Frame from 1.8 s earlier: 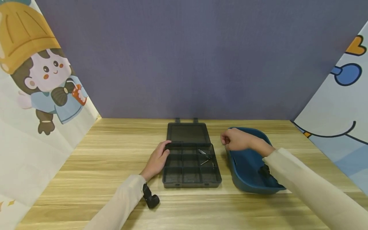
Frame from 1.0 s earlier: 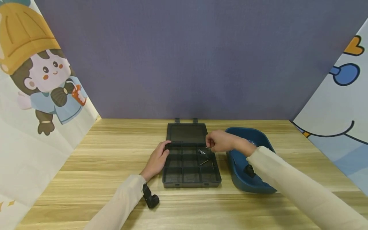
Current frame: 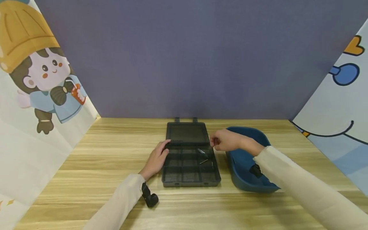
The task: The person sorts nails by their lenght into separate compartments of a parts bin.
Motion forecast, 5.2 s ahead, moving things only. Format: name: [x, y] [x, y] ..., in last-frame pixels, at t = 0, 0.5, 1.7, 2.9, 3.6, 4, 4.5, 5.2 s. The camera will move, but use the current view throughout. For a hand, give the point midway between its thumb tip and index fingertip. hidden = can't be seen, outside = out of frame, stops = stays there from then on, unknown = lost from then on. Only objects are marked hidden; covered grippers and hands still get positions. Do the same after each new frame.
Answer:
thin silver nail: hidden hidden hidden [232, 152] [234, 149] [235, 144] [227, 143] [212, 146]
right hand: [216, 148] [234, 146] [233, 152] [235, 153] [237, 149] [239, 145] [230, 143] [217, 146]

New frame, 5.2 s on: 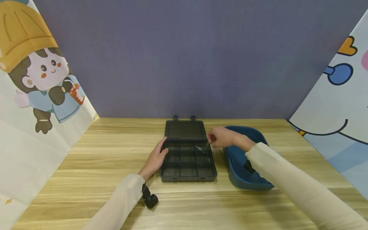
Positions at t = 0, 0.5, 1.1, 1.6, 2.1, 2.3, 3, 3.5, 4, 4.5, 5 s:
thin silver nail: [210, 144] [204, 150] [201, 153] [203, 159] stops
thin silver nail: [232, 159] [232, 159] [232, 159] [232, 159] [232, 159] [232, 159] [232, 159] [233, 157] [231, 152] [222, 143] [209, 146]
right hand: [215, 145] [209, 150] [206, 153] [209, 149] [222, 146] [226, 146] [233, 156] [237, 157] [235, 151] [226, 144] [213, 147]

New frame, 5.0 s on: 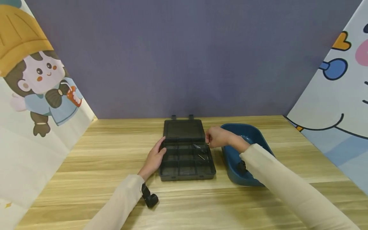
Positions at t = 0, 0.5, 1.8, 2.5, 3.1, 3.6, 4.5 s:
dark gray parts bin with hinged lid: [186, 150] [186, 150] [186, 150] [186, 150] [186, 150] [186, 150] [184, 141]
thin silver nail: [208, 144] [203, 149] [200, 158] [200, 158] [200, 158] [200, 158] hidden
right hand: [212, 145] [208, 147] [226, 151] [210, 132] [205, 125] [206, 123] [210, 111]

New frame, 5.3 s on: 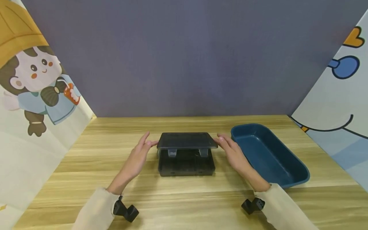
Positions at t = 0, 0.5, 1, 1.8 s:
left hand: [149, 135] [153, 142] [160, 149] [170, 158]
right hand: [220, 136] [217, 142] [215, 147] [207, 157]

